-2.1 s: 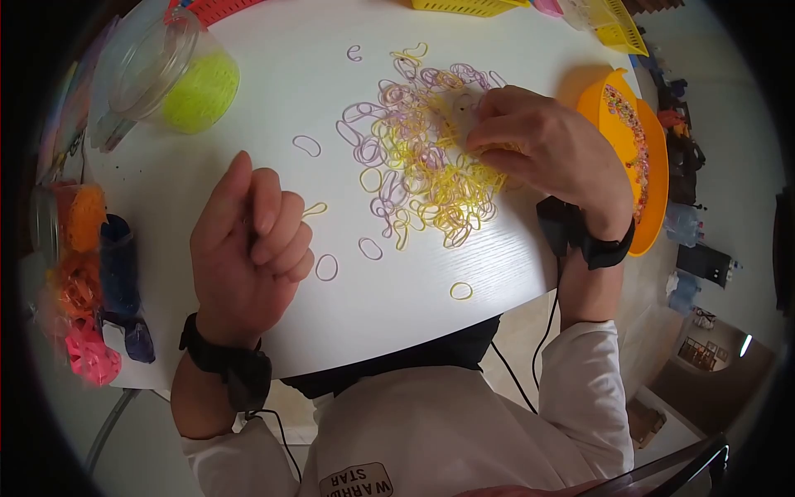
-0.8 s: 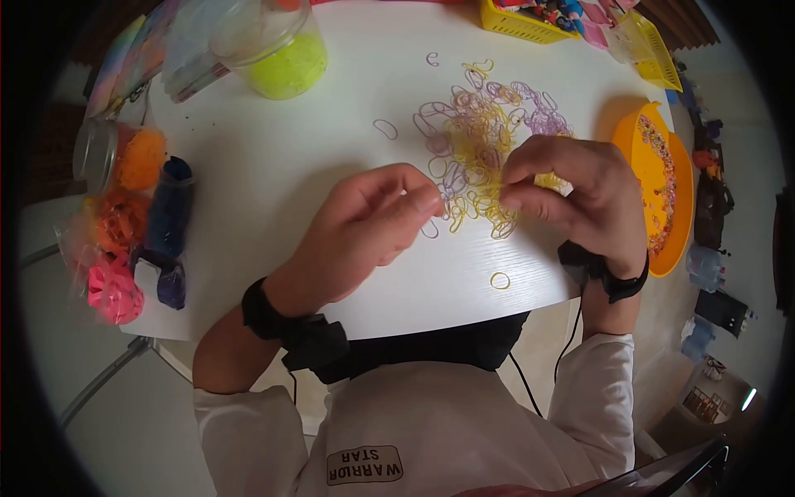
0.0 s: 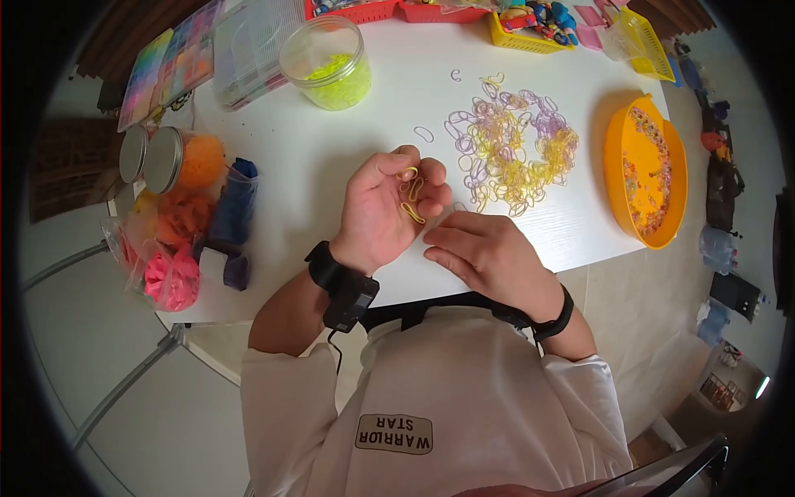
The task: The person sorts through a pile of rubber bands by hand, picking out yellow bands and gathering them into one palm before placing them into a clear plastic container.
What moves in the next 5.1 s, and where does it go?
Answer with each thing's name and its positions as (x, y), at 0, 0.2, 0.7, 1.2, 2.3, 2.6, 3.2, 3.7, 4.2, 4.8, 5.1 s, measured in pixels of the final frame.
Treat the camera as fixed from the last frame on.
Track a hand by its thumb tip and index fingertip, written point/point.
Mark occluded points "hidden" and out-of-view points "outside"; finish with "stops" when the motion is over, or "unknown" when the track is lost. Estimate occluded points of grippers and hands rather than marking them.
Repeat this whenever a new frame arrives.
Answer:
bunch of neon yellow rubber bands: (411, 196) (406, 184) (415, 173) hidden (465, 170) (467, 170) (467, 174) (457, 157) (440, 151) stops
left hand: (403, 150)/(400, 174) (396, 151)/(402, 165) (404, 155)/(416, 166) (433, 100)/(454, 95) (507, 182)/(504, 169) (509, 181)/(504, 176) (508, 180)/(508, 174) (463, 140)/(462, 150) (441, 134)/(436, 138) (445, 112)/(460, 125) (438, 103)/(452, 144)
right hand: (433, 258)/(434, 242) (423, 241)/(418, 218) (430, 237)/(412, 190) (560, 194)/(559, 179) (523, 179)/(519, 168) (526, 180)/(522, 169) (527, 190)/(528, 164) (543, 188)/(546, 175) (546, 186)/(546, 173) (557, 170)/(556, 148) (515, 169)/(499, 145)

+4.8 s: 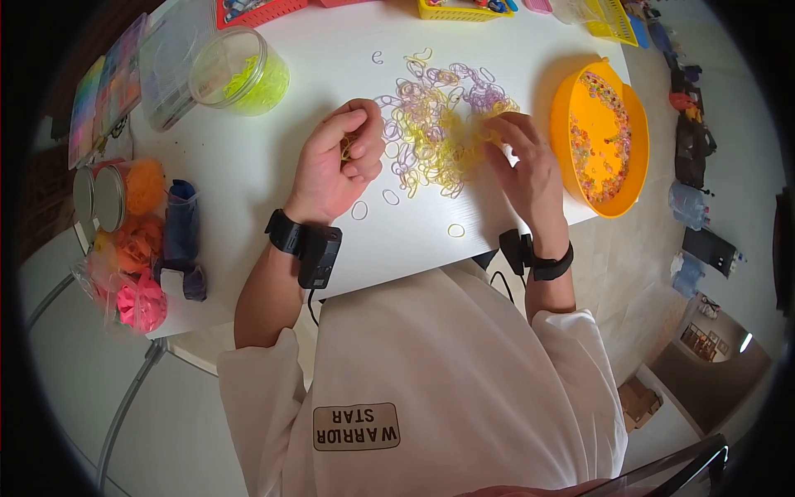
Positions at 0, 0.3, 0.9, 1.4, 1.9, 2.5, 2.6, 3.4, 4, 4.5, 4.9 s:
bunch of neon yellow rubber bands: (347, 148) (351, 148) (377, 168) hidden hidden hidden hidden (375, 160) (360, 155) (347, 151) hidden
left hand: (355, 108)/(371, 120) (347, 99)/(364, 142) (388, 120)/(407, 153) (374, 110)/(372, 156) (327, 88)/(326, 142) (321, 90)/(328, 151) unknown
right hand: (490, 148)/(487, 126) (442, 152)/(422, 129) (439, 165)/(430, 147) (450, 151)/(440, 134) (472, 161)/(472, 152) (457, 167)/(446, 154) (457, 166)/(448, 153) (441, 168)/(438, 155) (470, 156)/(469, 144) (495, 136)/(497, 125) (453, 159)/(447, 133)

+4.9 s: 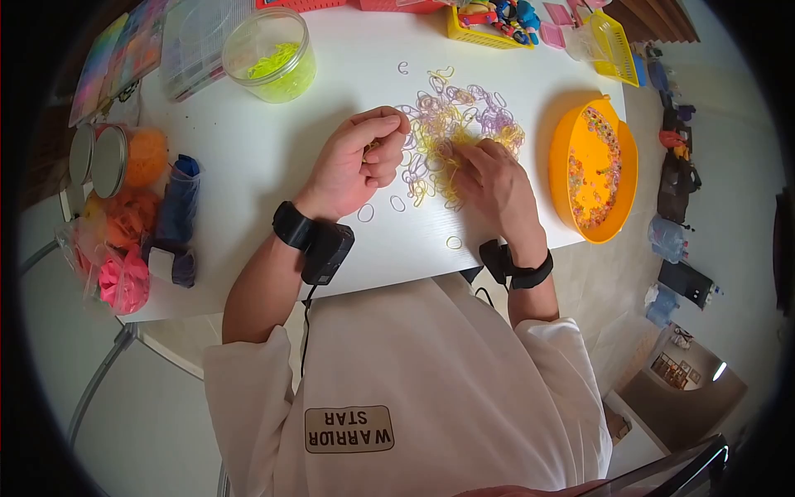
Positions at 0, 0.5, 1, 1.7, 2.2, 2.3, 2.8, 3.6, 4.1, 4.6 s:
left hand: (390, 119)/(402, 134) (408, 133)/(410, 142) (405, 130)/(409, 143) (396, 121)/(405, 144) (407, 131)/(410, 144) (406, 131)/(407, 145) (428, 149)/(428, 167) (386, 105)/(369, 150) (396, 114)/(378, 156) (432, 159)/(427, 170)
right hand: (463, 174)/(460, 149) (480, 170)/(477, 152) (493, 167)/(485, 161) (471, 174)/(472, 171) (483, 167)/(484, 160) (484, 168)/(485, 160) (457, 184)/(457, 162) (447, 176)/(442, 165) (463, 175)/(461, 162) (453, 173)/(448, 164)

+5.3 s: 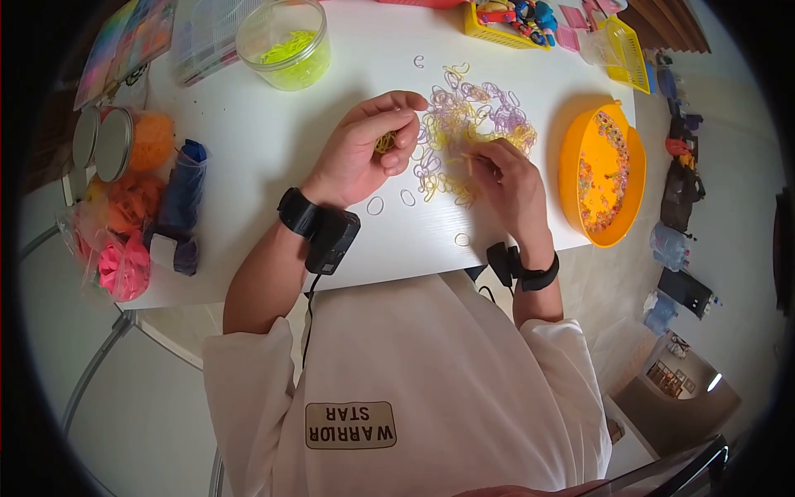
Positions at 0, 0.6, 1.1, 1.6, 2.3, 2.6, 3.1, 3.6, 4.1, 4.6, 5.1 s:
bunch of neon yellow rubber bands: (385, 142) hidden hidden (416, 156) (397, 148) (388, 144) hidden hidden hidden hidden (384, 144)
left hand: (408, 110)/(419, 114) (366, 76)/(359, 136) (374, 78)/(363, 137) (457, 162)/(452, 171) (418, 126)/(424, 136) (394, 116)/(401, 125) (414, 112)/(422, 124) (442, 135)/(445, 142) (374, 78)/(366, 137) (372, 74)/(367, 136) (392, 85)/(391, 136)
right hand: (473, 165)/(473, 152) (495, 161)/(492, 147) (466, 167)/(463, 154) (465, 169)/(465, 159) (494, 160)/(492, 150) (457, 164)/(448, 150) (461, 156)/(456, 142) (483, 161)/(480, 147) (472, 161)/(464, 147) (453, 160)/(451, 148) (474, 157)/(476, 145)

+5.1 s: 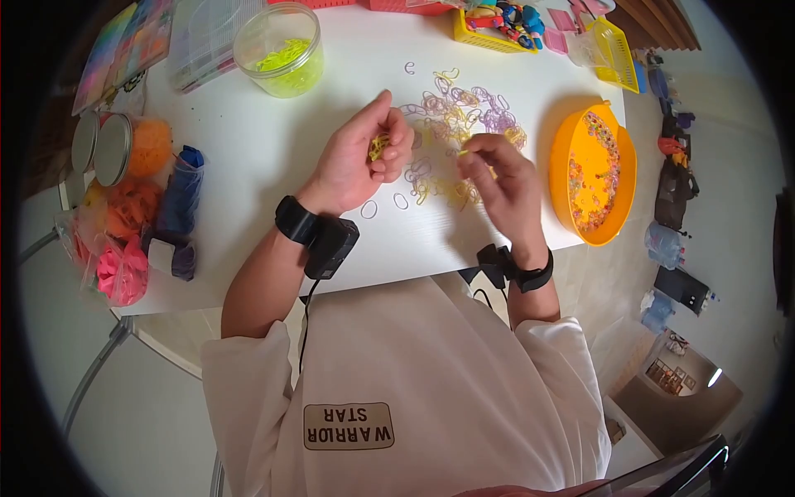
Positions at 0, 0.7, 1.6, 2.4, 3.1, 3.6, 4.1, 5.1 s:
bunch of neon yellow rubber bands: (376, 148) (389, 156) hidden (393, 158) (386, 142) (393, 146) (395, 154) hidden
left hand: (383, 91)/(383, 141) (403, 114)/(394, 151) (371, 87)/(362, 139) (402, 110)/(420, 145) (362, 85)/(424, 113) (365, 86)/(434, 115) (378, 91)/(436, 116) (347, 75)/(340, 143)
right hand: (464, 159)/(466, 147) (418, 174)/(428, 138) (451, 140)/(451, 137) (451, 138)/(444, 125) (468, 131)/(466, 121) (432, 146)/(424, 123) (418, 160)/(409, 144) (530, 189)/(535, 185)

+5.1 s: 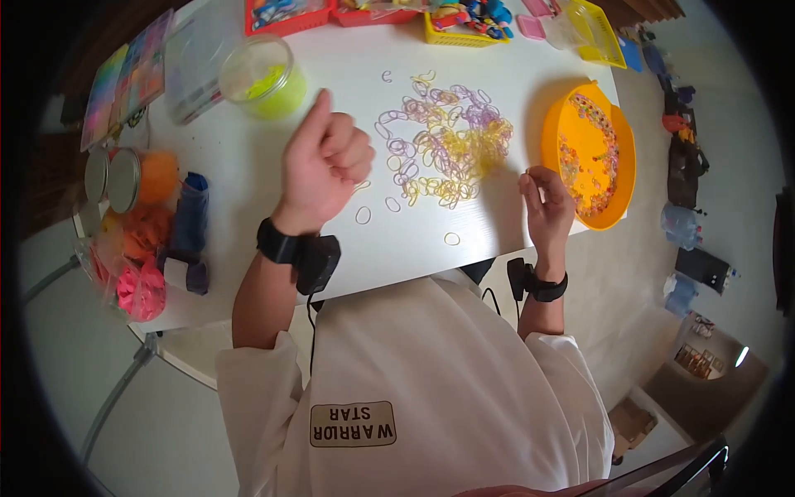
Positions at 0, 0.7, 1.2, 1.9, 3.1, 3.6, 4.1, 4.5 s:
twisted yellow rubber band: (361, 186) (361, 186) (361, 186) (361, 186) (361, 186) (365, 189) (372, 185) (375, 152)
left hand: (316, 94)/(319, 155) outside/(258, 16) outside (349, 229)/(343, 202) (364, 197)/(365, 168) (356, 196)/(353, 190) (371, 197)/(368, 188) (392, 158)/(401, 161)

